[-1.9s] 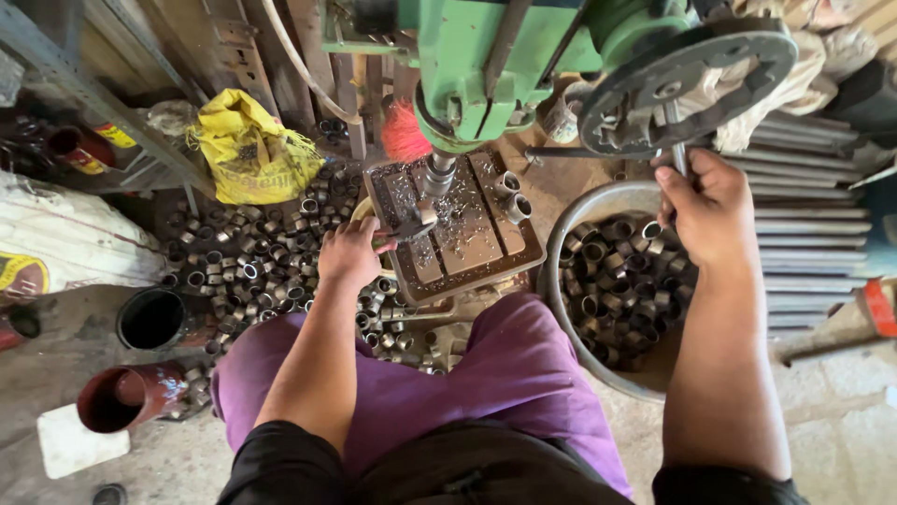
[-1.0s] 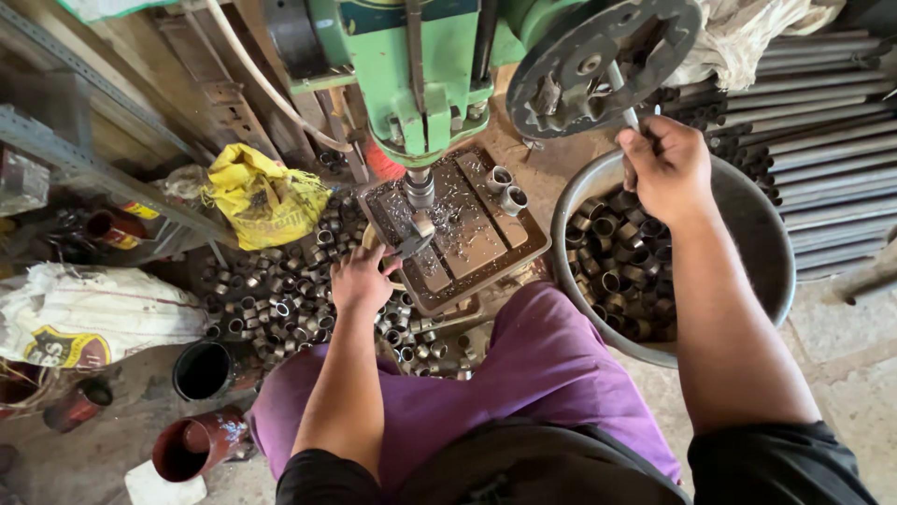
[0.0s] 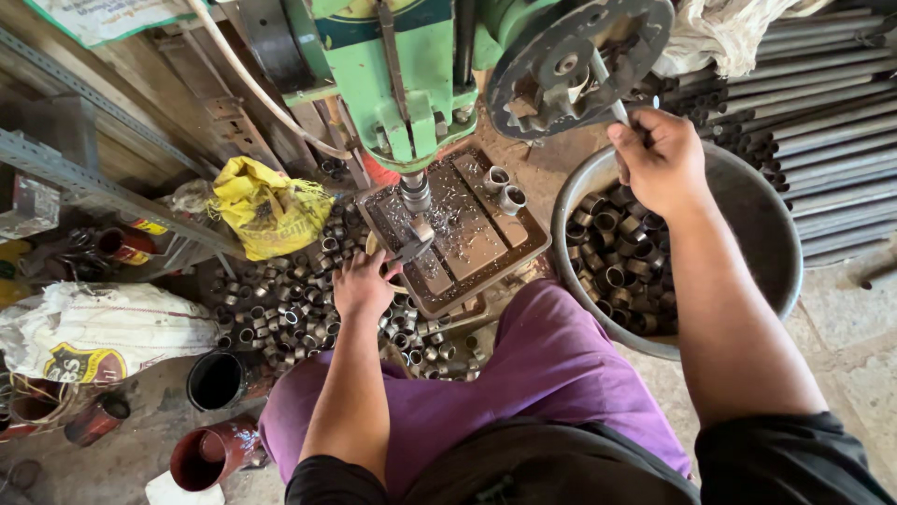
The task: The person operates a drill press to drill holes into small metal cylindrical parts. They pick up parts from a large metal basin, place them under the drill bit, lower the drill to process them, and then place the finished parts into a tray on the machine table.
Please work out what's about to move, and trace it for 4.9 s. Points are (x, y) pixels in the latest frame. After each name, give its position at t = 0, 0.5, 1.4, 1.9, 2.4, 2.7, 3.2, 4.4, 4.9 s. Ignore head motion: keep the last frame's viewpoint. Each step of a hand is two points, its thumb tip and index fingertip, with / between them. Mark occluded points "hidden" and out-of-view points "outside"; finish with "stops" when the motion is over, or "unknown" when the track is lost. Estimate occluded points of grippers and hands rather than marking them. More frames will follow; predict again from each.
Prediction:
red-handled pliers: (404, 255) (404, 256) (403, 261) (404, 258) (401, 261) (402, 263) (402, 259) (395, 253) (343, 305)
drill press feed wheel with levers: (573, 65) (588, 59) (631, 47) (645, 38) (665, 48) (646, 61) (618, 59) (573, 47) (575, 57)
left hand: (398, 265)/(382, 254) (398, 265)/(385, 254) (402, 271)/(384, 261) (400, 271)/(385, 260) (398, 272)/(384, 264) (397, 275)/(383, 266) (397, 270)/(382, 264) (378, 285)/(377, 266) (347, 334)/(344, 317)
right hand: (609, 126)/(617, 148) (612, 125)/(611, 141) (615, 126)/(614, 143) (600, 120)/(591, 142) (603, 40)/(595, 46) (621, 111)/(614, 96) (650, 139)/(640, 128) (675, 204)/(787, 157) (701, 249)/(709, 244)

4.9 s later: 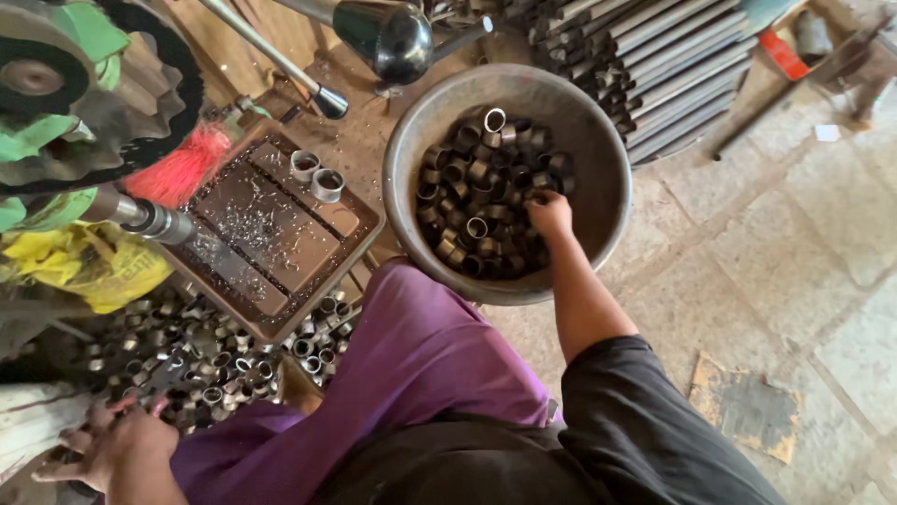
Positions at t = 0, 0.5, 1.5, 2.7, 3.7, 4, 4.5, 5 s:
red-handled pliers: (157, 382) (207, 365) (266, 343) (216, 332) (197, 316) (201, 314) (199, 314) (208, 311)
drill press feed wheel with levers: (39, 79) (39, 79) (39, 79) (39, 79) (188, 64) (200, 61) (205, 52) (225, 42)
short metal pipe ring: hidden (539, 191) (292, 311) (238, 295) (209, 279) (213, 277) (208, 278) (217, 276)
left hand: (172, 412)/(165, 394) (204, 408)/(202, 384) (242, 391)/(259, 365) (198, 363)/(192, 355) (196, 329)/(179, 322) (200, 325)/(185, 324) (198, 328)/(184, 326) (205, 326)/(188, 325)
right hand: (518, 196)/(527, 187) (529, 190)/(531, 183) (312, 321)/(282, 292) (272, 296)/(248, 265) (298, 153)/(298, 137) (301, 145)/(304, 147) (288, 139)/(297, 145) (297, 136)/(314, 150)

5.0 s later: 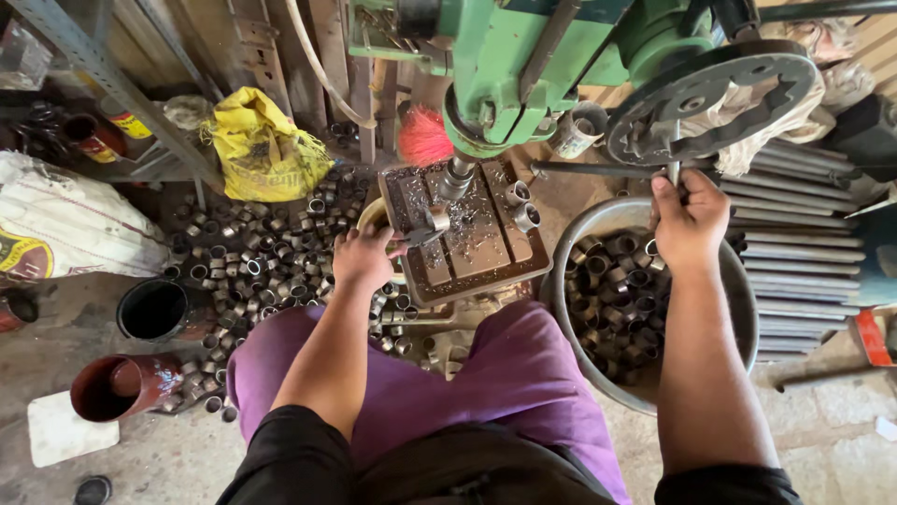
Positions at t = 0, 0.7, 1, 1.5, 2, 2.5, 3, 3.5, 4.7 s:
red-handled pliers: (412, 238) (414, 240) (414, 240) (414, 239) (412, 239) (410, 243) (408, 239) (408, 240) (381, 242)
drill press feed wheel with levers: (702, 104) (708, 105) (707, 103) (707, 103) (715, 112) (715, 127) (690, 117) (672, 109) (701, 101)
short metal pipe ring: (439, 219) (439, 221) (439, 221) (439, 219) (437, 219) (438, 223) (437, 221) (439, 222) (407, 219)
left hand: (403, 248)/(389, 238) (403, 248)/(391, 240) (404, 249)/(390, 242) (404, 247)/(390, 237) (403, 252)/(388, 242) (404, 251)/(388, 242) (402, 249)/(385, 236) (403, 251)/(387, 236) (354, 269)/(356, 243)
right hand: (656, 179)/(656, 194) (649, 175)/(646, 186) (648, 174)/(645, 183) (656, 167)/(643, 173) (672, 133)/(662, 137) (757, 53)/(739, 62) (690, 193)/(680, 182) (669, 187)/(663, 183) (669, 272)/(678, 258)

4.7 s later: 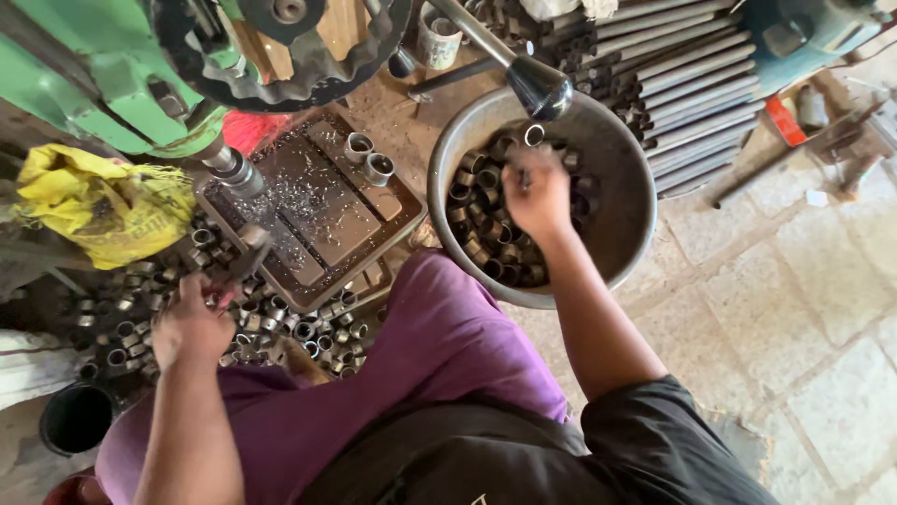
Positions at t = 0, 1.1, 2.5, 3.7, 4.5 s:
red-handled pliers: (238, 272) (307, 287) (326, 281) (262, 257) (260, 255)
drill press feed wheel with levers: (287, 11) (287, 11) (287, 11) (367, 13) (373, 2)
short metal pipe ring: hidden (443, 230) (349, 247) (276, 223) (274, 221)
left hand: (223, 314)/(211, 287) (288, 319)/(303, 305) (290, 302)/(297, 287) (254, 271)/(236, 259) (255, 273)/(235, 266)
right hand: (510, 171)/(510, 153) (448, 207)/(437, 216) (379, 229)/(387, 217) (441, 94)/(436, 88) (424, 93)/(428, 91)

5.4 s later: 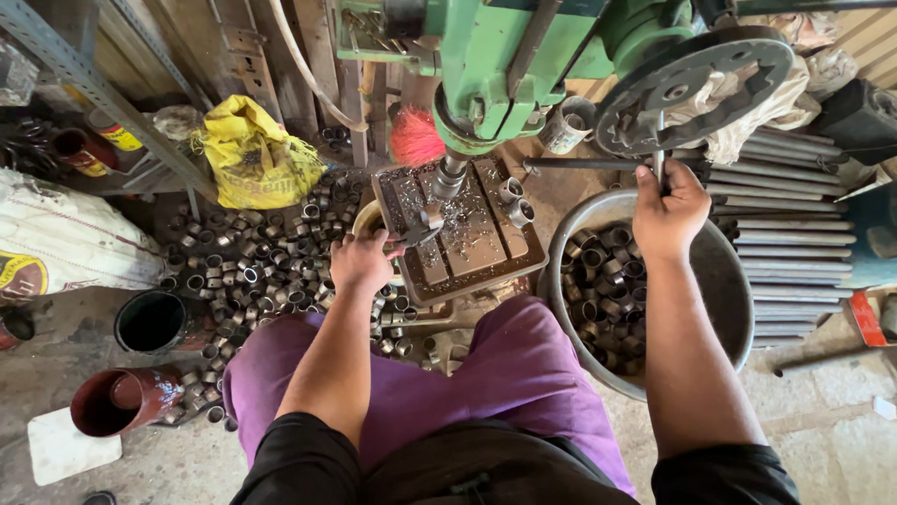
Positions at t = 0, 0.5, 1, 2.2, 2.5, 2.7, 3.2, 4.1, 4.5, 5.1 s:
red-handled pliers: (406, 238) (405, 240) (410, 238) (403, 242) (405, 242) (405, 245) (400, 241) (412, 227) (391, 247) (310, 283)
drill press feed wheel with levers: (687, 93) (682, 94) (686, 94) (651, 107) (647, 107) (648, 112) (663, 104) stops
left hand: (401, 249)/(385, 241) (401, 249)/(385, 241) (401, 252)/(388, 247) (397, 250)/(382, 242) (396, 249)/(383, 240) (399, 253)/(382, 245) (385, 255)/(376, 243) (393, 265)/(386, 227) (371, 280)/(369, 252) (313, 296)/(279, 283)
right hand: (642, 170)/(647, 165) (638, 168)/(642, 162) (638, 145)/(623, 152) (682, 188)/(671, 161) (670, 192)/(664, 164) (642, 182)/(639, 168) (703, 208)/(830, 182) (648, 341)/(654, 338) (638, 345)/(654, 333) (670, 322)/(676, 316)

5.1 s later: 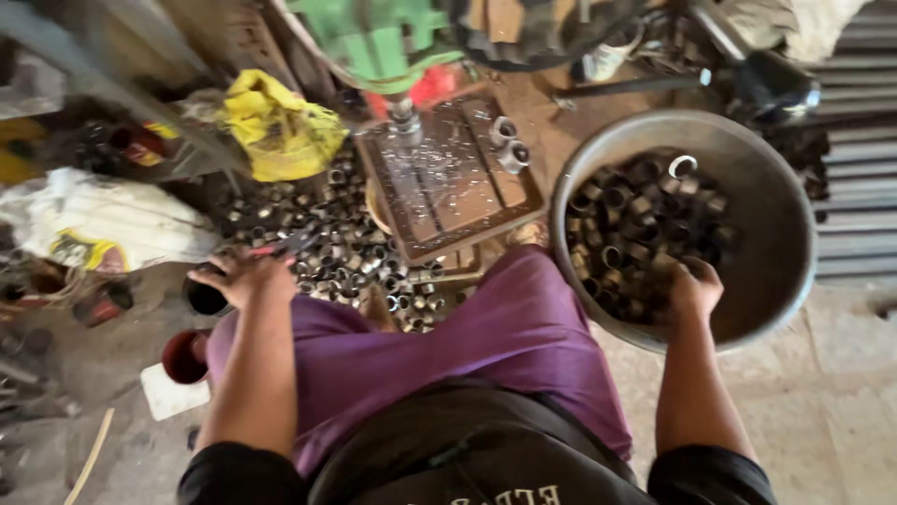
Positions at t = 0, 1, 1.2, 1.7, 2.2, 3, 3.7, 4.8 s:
red-handled pliers: (287, 245) (409, 258) (411, 258) (411, 234) (377, 198) stops
drill press feed wheel with levers: (547, 7) (547, 7) (547, 7) (547, 7) (547, 7) (568, 19) (562, 21) (543, 29)
short metal pipe ring: (667, 268) (470, 240) (461, 242) (443, 210) (398, 175) stops
left hand: (290, 258)/(259, 248) (402, 274)/(397, 260) (400, 274)/(398, 261) (380, 249)/(392, 235) (363, 210)/(349, 199) (359, 211)/(351, 197) (364, 203)/(348, 196) (365, 204)/(350, 192)
right hand: (673, 255)/(680, 249) (477, 232)/(481, 241) (466, 234)/(474, 243) (480, 220)/(485, 197) (588, 167)/(592, 142) (613, 93)/(615, 83) (583, 94)/(586, 109) (574, 83)/(582, 111)

